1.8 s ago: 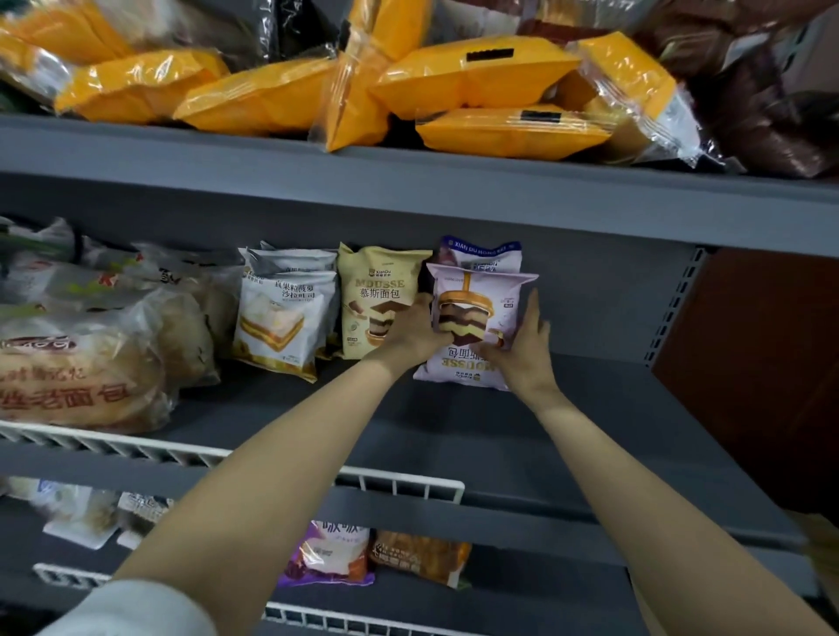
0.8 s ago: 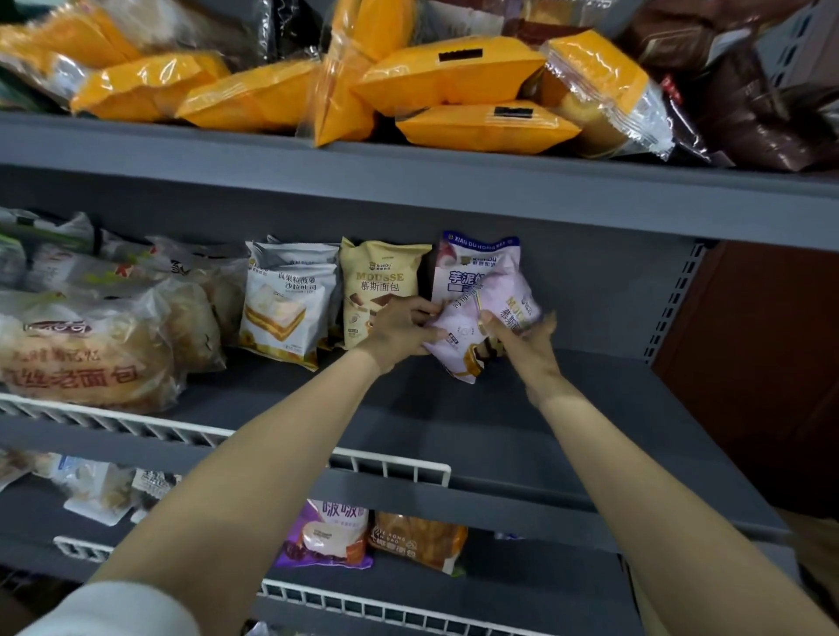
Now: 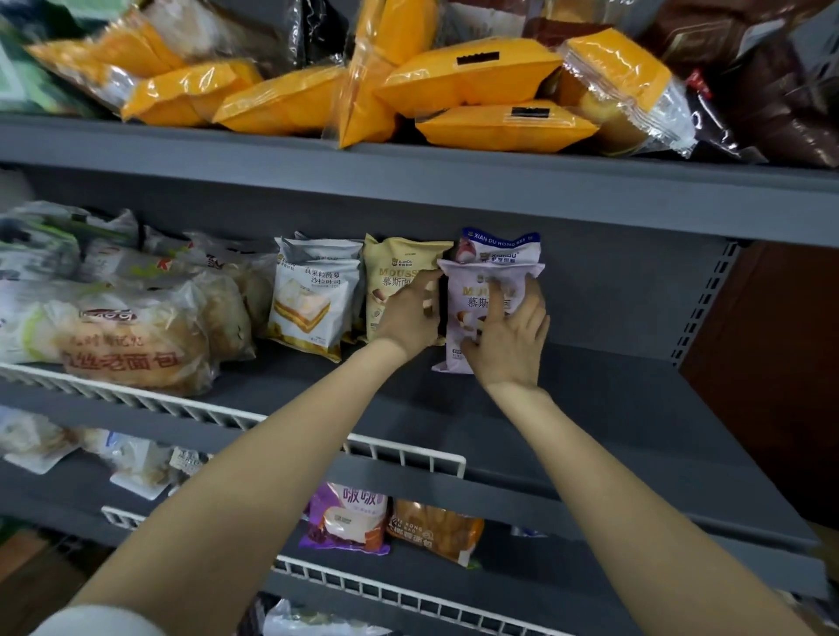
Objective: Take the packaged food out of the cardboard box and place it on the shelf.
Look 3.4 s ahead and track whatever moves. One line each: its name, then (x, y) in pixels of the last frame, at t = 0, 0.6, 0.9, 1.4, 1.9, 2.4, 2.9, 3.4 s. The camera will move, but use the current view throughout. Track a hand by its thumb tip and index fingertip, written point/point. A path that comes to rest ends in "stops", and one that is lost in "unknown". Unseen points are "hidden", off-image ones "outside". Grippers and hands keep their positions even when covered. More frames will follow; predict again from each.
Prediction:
lilac mousse bread packet: (485, 315) hidden hidden hidden hidden hidden hidden (501, 285)
left hand: (436, 309)/(437, 275) outside outside outside outside outside outside outside
right hand: (462, 332)/(497, 276) outside outside outside outside outside outside outside

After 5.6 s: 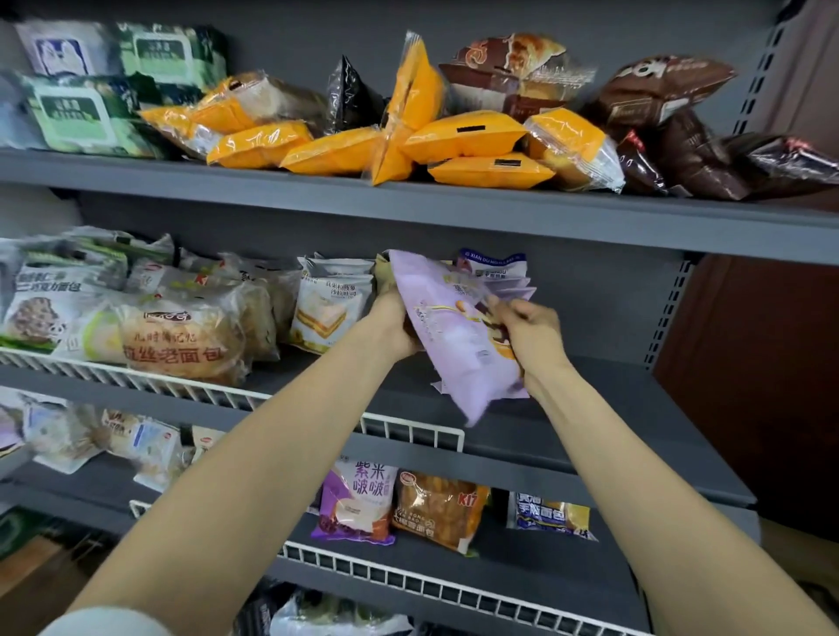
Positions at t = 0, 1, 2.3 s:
lilac mousse bread packet: (455, 330) (471, 356) hidden
left hand: (415, 273)/(444, 289) (453, 365)/(442, 362) outside
right hand: (487, 300)/(485, 324) (482, 379)/(492, 319) outside

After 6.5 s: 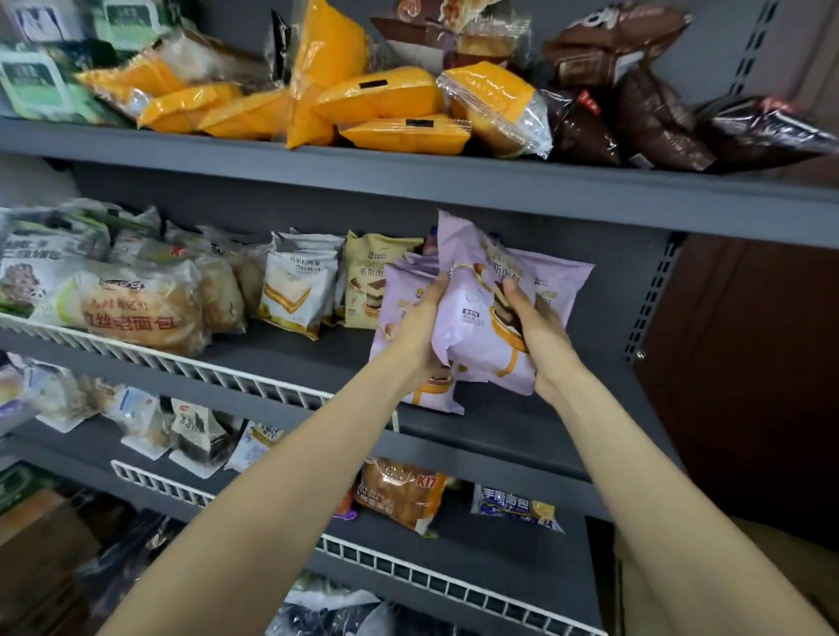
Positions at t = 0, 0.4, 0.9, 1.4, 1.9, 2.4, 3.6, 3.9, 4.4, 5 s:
lilac mousse bread packet: (482, 308) (563, 309) (538, 320) (554, 294) stops
lilac mousse bread packet: hidden hidden hidden hidden outside outside outside outside outside (303, 319)
magenta and white purple-rice bread packet: hidden hidden hidden hidden hidden outside outside outside outside (401, 387)
left hand: (450, 276)/(464, 296) (483, 360)/(487, 275) (469, 370)/(483, 282) (320, 318)/(319, 305) outside outside outside outside outside (319, 309)/(298, 289)
right hand: (500, 276)/(498, 283) (567, 292)/(601, 278) (535, 327)/(568, 269) (345, 298)/(330, 287) outside outside outside outside outside (430, 339)/(400, 338)

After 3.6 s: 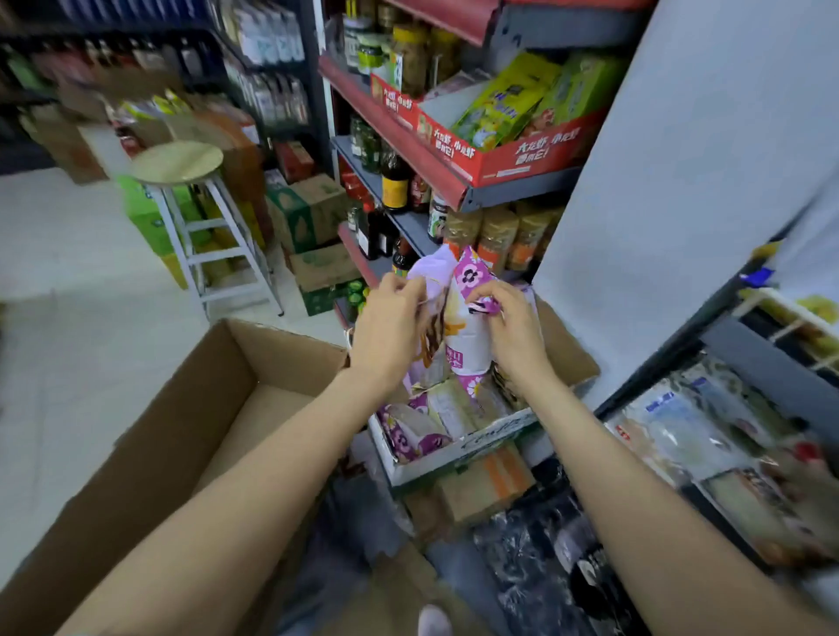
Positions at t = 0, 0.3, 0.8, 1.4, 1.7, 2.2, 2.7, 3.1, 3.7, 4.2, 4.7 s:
lilac mousse bread packet: (430, 304) (465, 376) hidden hidden hidden hidden hidden hidden hidden hidden hidden
magenta and white purple-rice bread packet: (468, 323) (512, 453) hidden hidden hidden hidden hidden hidden hidden hidden hidden
left hand: (423, 300)/(415, 299) (464, 373)/(451, 365) unknown
right hand: (484, 312)/(462, 304) (489, 383)/(516, 348) unknown

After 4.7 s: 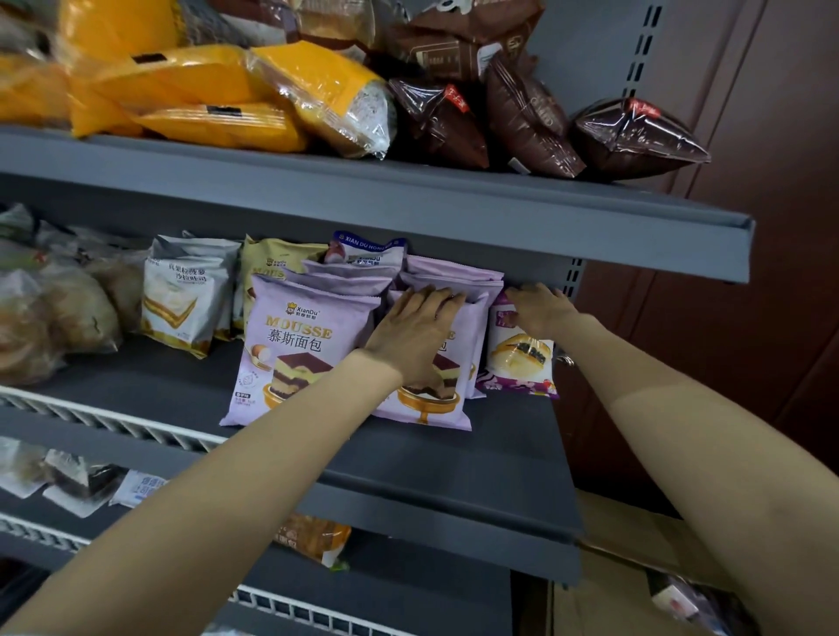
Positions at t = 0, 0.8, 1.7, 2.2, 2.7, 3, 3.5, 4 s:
left hand: (450, 380)/(462, 287) (452, 382)/(459, 292) (451, 382)/(461, 294) (447, 326)/(454, 280) (22, 323)/(29, 316) outside outside outside
right hand: (513, 314)/(511, 295) (499, 362)/(553, 332) (501, 366)/(500, 304) (501, 328)/(496, 287) (77, 318)/(63, 318) outside outside outside

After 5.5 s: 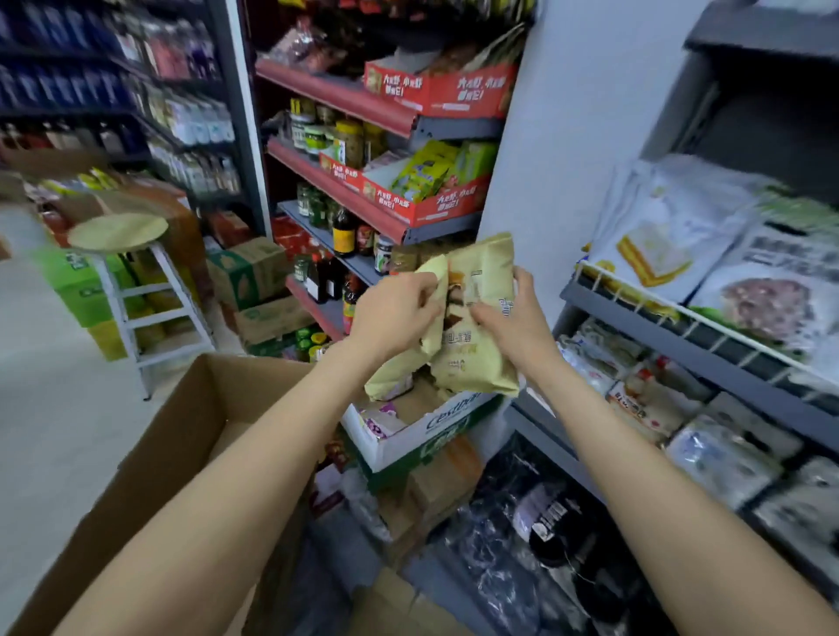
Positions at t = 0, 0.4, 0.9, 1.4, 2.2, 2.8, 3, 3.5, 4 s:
yellow mousse bread packet: (477, 316) outside hidden hidden hidden hidden hidden hidden hidden
pale yellow bread packet: (410, 334) (592, 448) outside outside outside outside outside outside outside
left hand: (436, 300)/(416, 307) (670, 434)/(649, 395) outside unknown
right hand: (469, 301)/(501, 263) (811, 402)/(831, 315) outside unknown

